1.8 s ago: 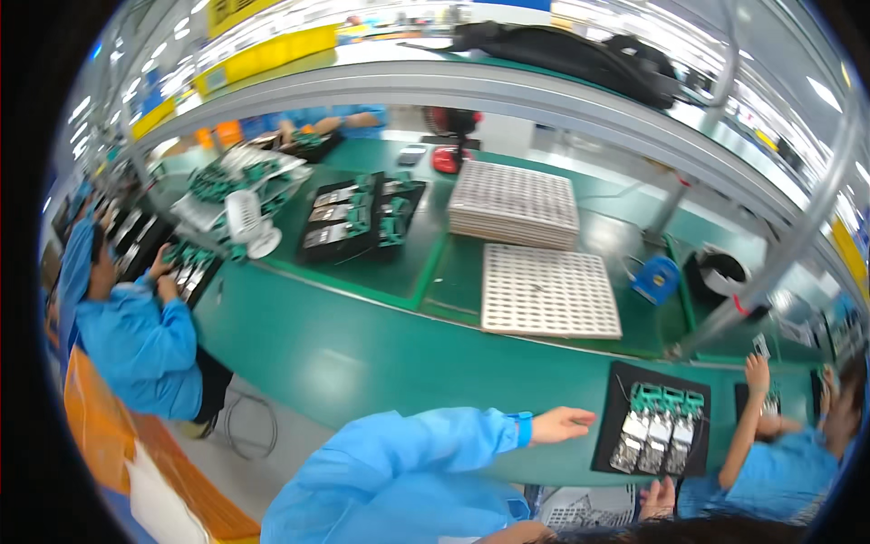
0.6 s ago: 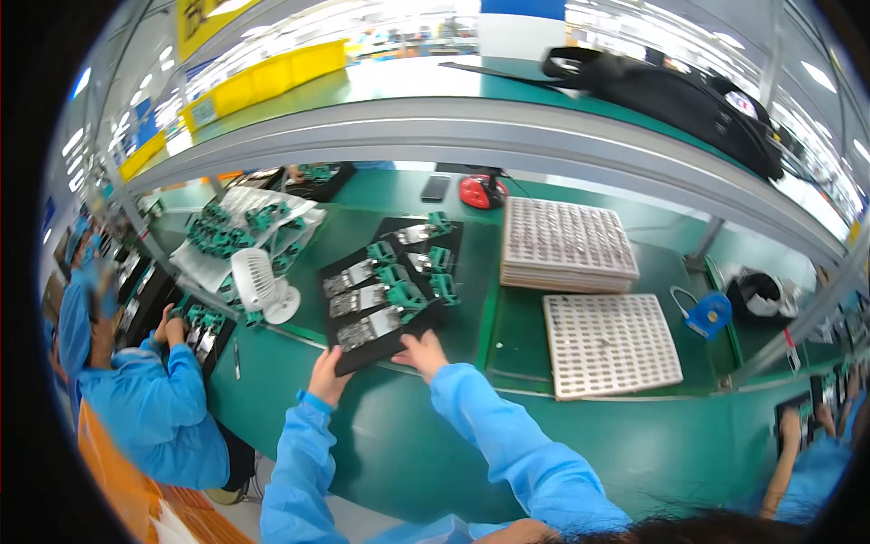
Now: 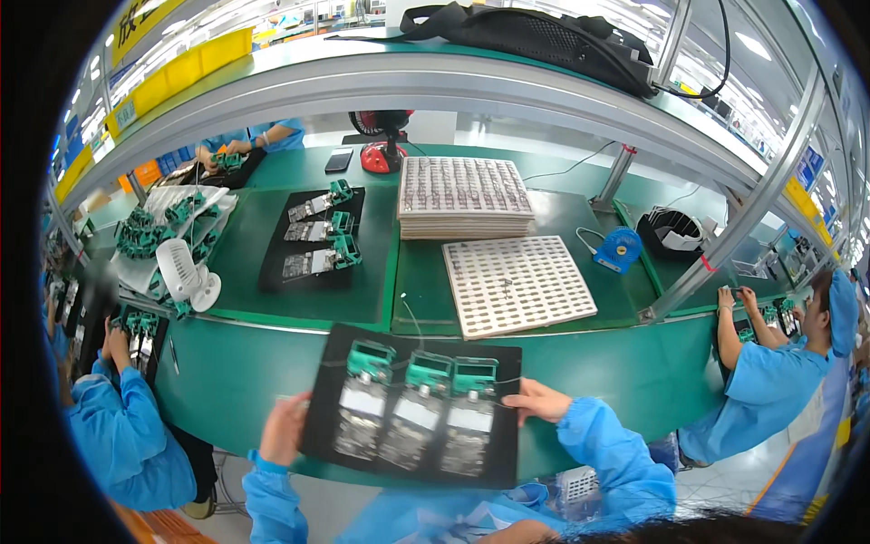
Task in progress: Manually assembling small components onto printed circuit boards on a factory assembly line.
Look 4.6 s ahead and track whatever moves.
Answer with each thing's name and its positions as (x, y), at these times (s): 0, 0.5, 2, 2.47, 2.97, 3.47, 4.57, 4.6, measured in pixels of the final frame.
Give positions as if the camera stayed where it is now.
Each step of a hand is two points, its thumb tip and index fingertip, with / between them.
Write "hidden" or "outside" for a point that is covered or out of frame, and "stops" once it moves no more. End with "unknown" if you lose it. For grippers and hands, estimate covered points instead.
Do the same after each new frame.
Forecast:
black mat with three circuit boards: (415, 405) (494, 399) stops
left hand: (282, 404)/(307, 394) (409, 431)/(403, 410) (503, 384)/(508, 378) (527, 370)/(528, 367) (518, 386)/(528, 366) (495, 383)/(501, 374) (489, 372)/(495, 368) (489, 373)/(495, 368)
right hand: (501, 400)/(490, 388) (528, 301)/(531, 301) (524, 396)/(520, 393) (542, 387)/(543, 384) (545, 390)/(543, 381) (514, 382)/(515, 376) (505, 384)/(504, 378) (505, 385)/(504, 378)

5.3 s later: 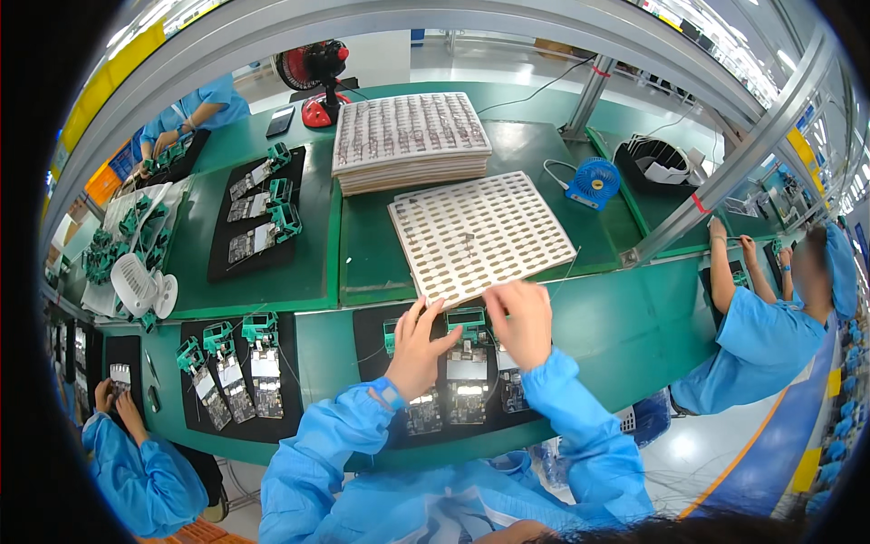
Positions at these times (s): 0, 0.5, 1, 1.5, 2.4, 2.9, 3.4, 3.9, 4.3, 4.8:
black mat with three circuit boards: (239, 377) (239, 377) (239, 377) (239, 377) (239, 377) (239, 377) (239, 377) (239, 377) (239, 377) (260, 374)
left hand: (432, 352)/(459, 332) (415, 358)/(428, 329) (395, 363)/(400, 351) (398, 346)/(396, 340) (384, 355)/(398, 341) (383, 351)/(393, 341) (391, 349)/(390, 346) (412, 388)/(411, 380) (238, 388)/(236, 380) (182, 380)/(179, 379)
right hand: (486, 297)/(488, 296) (472, 245)/(477, 247) (413, 364)/(416, 361) (411, 358)/(416, 357) (510, 320)/(514, 322) (458, 332)/(463, 336) (468, 337)/(470, 336) (429, 383)/(432, 376) (468, 338)/(469, 334) (468, 327)/(473, 329)

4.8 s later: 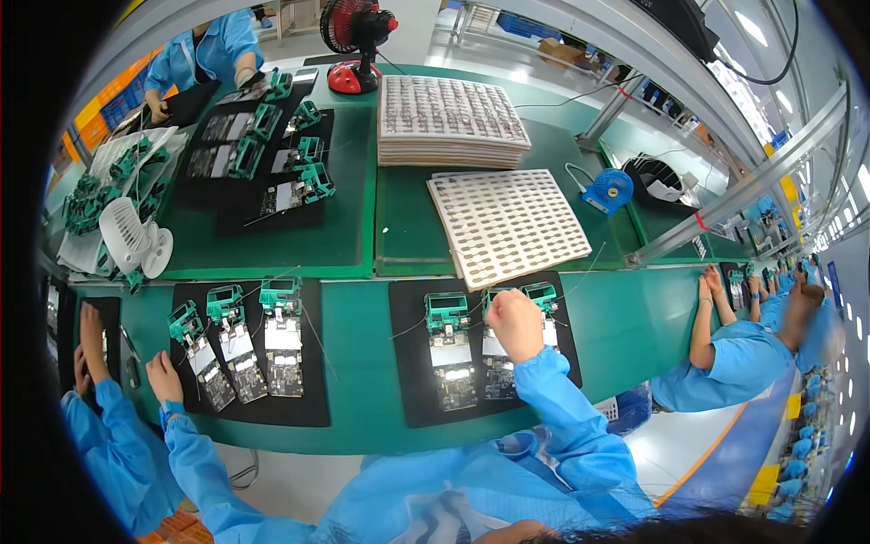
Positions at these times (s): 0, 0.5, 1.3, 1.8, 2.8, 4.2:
black mat with three circuit boards: (485, 348) (485, 348) (455, 365) (406, 369) stops
black mat with three circuit boards: (247, 350) (255, 346) (300, 350) (305, 347) (437, 358) (437, 358)
white plastic component tray: (510, 226) (510, 226) (510, 226) (478, 207) (427, 207) (390, 205)
left hand: (162, 353)/(157, 352) (167, 344)/(167, 343) (197, 345)/(197, 331) (202, 342)/(201, 325) (297, 357)/(296, 327) (297, 233)/(305, 216)
right hand: (493, 307)/(498, 310) (596, 325)/(596, 326) (644, 423)/(649, 418) (462, 268)/(456, 253) (316, 166)/(329, 164) (319, 174)/(319, 181)

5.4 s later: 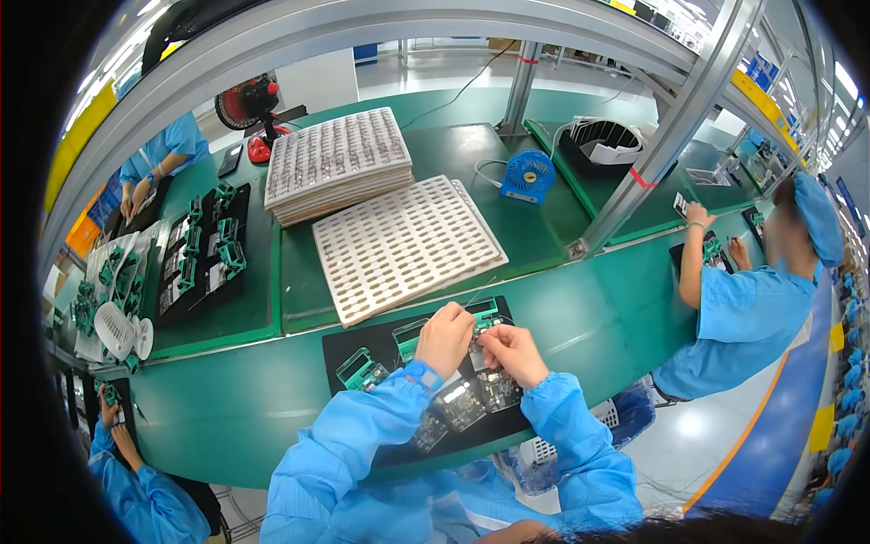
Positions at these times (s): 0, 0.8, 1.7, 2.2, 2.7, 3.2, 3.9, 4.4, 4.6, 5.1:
left hand: (471, 325)/(472, 320) (453, 369)/(453, 353) (407, 363)/(413, 350) (393, 392)/(394, 378) (360, 388)/(358, 384) (358, 401)/(360, 385) (354, 397)/(363, 381) (358, 393)/(362, 385) (362, 393)/(362, 383) (327, 390)/(325, 376)
right hand: (482, 338)/(478, 343) (471, 370)/(464, 375) (435, 365)/(433, 357) (407, 388)/(407, 380) (379, 392)/(376, 387) (433, 355)/(432, 351) (491, 306)/(494, 308) (415, 351)/(419, 352) (423, 338)/(427, 340) (375, 389)/(376, 389)

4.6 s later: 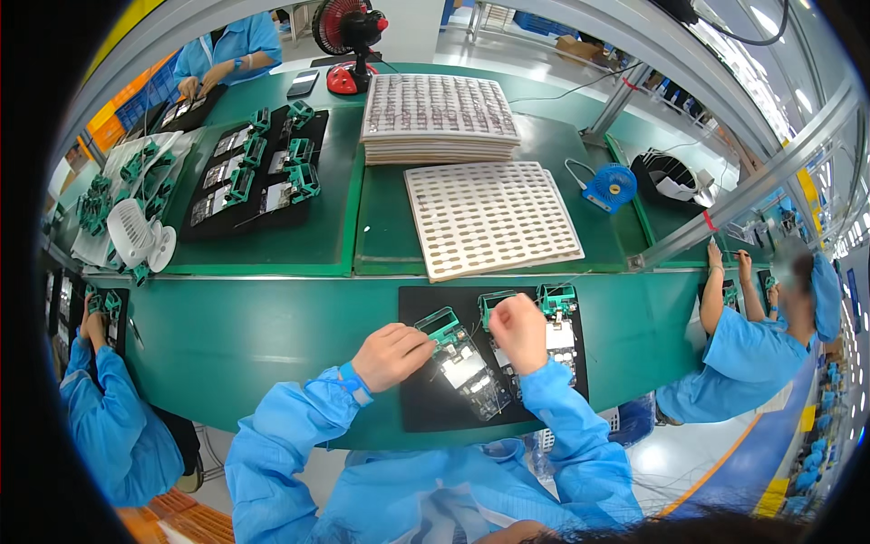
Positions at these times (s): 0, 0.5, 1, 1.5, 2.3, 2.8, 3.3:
left hand: (424, 355)/(432, 345) (387, 346)/(393, 331) (326, 326)/(331, 318) (400, 359)/(404, 342) (414, 341)/(414, 337) (394, 362)/(396, 352) (397, 360)/(398, 340)
right hand: (497, 313)/(502, 315) (438, 353)/(441, 353) (475, 326)/(480, 327) (614, 409)/(620, 407) (463, 363)/(465, 354) (432, 341)/(441, 341) (492, 337)/(499, 337)

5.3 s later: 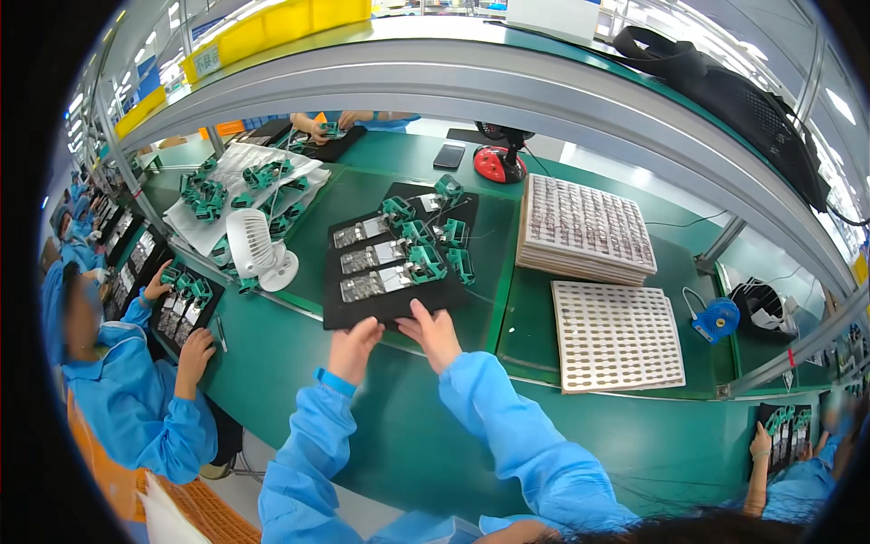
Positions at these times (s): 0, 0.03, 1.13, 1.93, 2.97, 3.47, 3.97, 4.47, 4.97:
black mat with three circuit boards: (387, 265) (394, 267) (551, 454) (564, 453) stops
left hand: (359, 319)/(359, 312) (366, 328)/(364, 316) (465, 469)/(464, 451) (537, 437)/(538, 406) (596, 445)/(598, 438) (604, 431)/(608, 428) (598, 437)/(606, 430) (596, 442)/(610, 429) (530, 363)/(539, 356)
right hand: (406, 311)/(410, 304) (408, 307)/(412, 303) (643, 405)/(645, 405) (571, 311)/(568, 318) (606, 453)/(602, 456) (605, 444)/(612, 429) (606, 444)/(611, 429) (670, 372)/(675, 372) (672, 358)/(667, 364)

